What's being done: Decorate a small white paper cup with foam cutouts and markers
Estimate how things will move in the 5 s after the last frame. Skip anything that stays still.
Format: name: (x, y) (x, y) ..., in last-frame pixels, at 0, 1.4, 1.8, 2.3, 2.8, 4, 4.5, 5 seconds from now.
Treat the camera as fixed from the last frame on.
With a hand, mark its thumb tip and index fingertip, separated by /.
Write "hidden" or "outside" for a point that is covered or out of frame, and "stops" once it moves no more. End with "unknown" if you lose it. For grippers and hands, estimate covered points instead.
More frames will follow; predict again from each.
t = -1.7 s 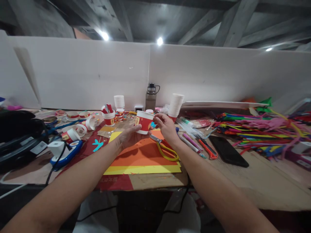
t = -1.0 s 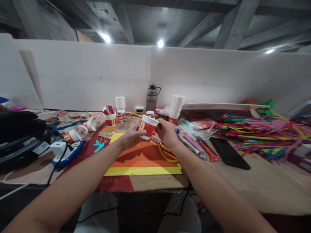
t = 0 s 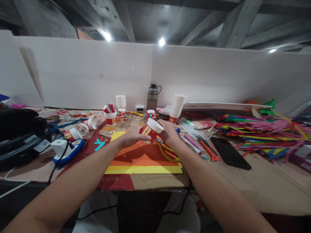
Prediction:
red and white paper cup: (152, 130) (148, 123) (140, 117) (136, 113) (136, 111) (136, 109) (139, 110) (139, 110)
yellow-handled scissors: (165, 148) (165, 148) (163, 147) (160, 143) (162, 131) (161, 136) stops
left hand: (151, 138)/(155, 133) (148, 127)/(151, 124) (145, 121)/(141, 117) (137, 116)/(135, 115) (133, 112)/(135, 113) (135, 114)/(132, 108) (140, 118)/(134, 109) (138, 116)/(133, 109)
right hand: (156, 129)/(154, 129) (161, 120)/(160, 122) (165, 145)/(166, 140) (159, 143)/(160, 136) (158, 135)/(155, 123) (157, 135)/(155, 134) (156, 137)/(154, 136) (156, 136)/(155, 137)

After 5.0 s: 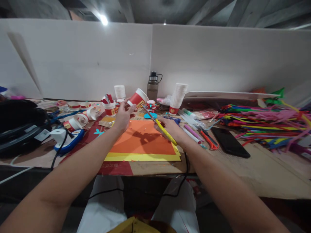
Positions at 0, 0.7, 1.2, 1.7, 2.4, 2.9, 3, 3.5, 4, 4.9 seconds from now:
left hand: (137, 105)/(132, 99) (136, 105)/(132, 98) (136, 105)/(132, 96) (137, 105)/(132, 95) (137, 106)/(132, 95) (136, 105)/(132, 95) (136, 104)/(133, 96) (133, 102)/(134, 103) (133, 103)/(135, 106) (137, 104)/(138, 106)

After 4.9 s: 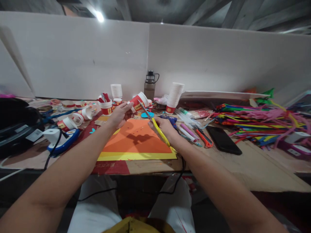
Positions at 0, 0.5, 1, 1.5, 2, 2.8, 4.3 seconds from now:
left hand: (134, 103)/(135, 105) (138, 107)/(140, 107) (137, 104)/(139, 108) (139, 106)/(138, 109) (139, 106)/(138, 107) (140, 108)/(139, 107) (135, 101)/(137, 107)

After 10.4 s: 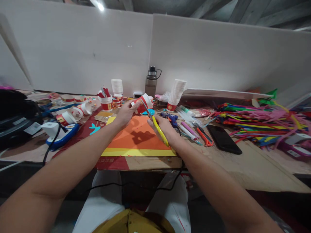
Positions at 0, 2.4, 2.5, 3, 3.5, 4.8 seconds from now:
red and white paper cup: (142, 104) (142, 104) (142, 103) (134, 109) (142, 116) (143, 122)
left hand: (142, 102)/(143, 102) (141, 103)/(140, 99) (140, 103)/(139, 98) (138, 104)/(136, 101) (144, 119)/(146, 112) unknown
right hand: (147, 122)/(153, 125) (148, 121)/(152, 125) (148, 121)/(152, 125) (150, 117)/(153, 122) (151, 117)/(153, 119) (156, 121)/(153, 116)

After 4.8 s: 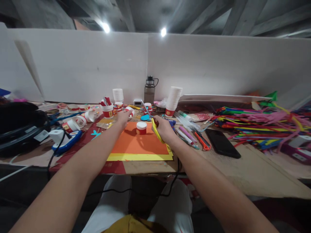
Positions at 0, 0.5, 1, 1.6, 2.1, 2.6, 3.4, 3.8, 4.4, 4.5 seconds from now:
right hand: (153, 126)/(150, 122) (149, 123)/(150, 119) (151, 123)/(151, 117) stops

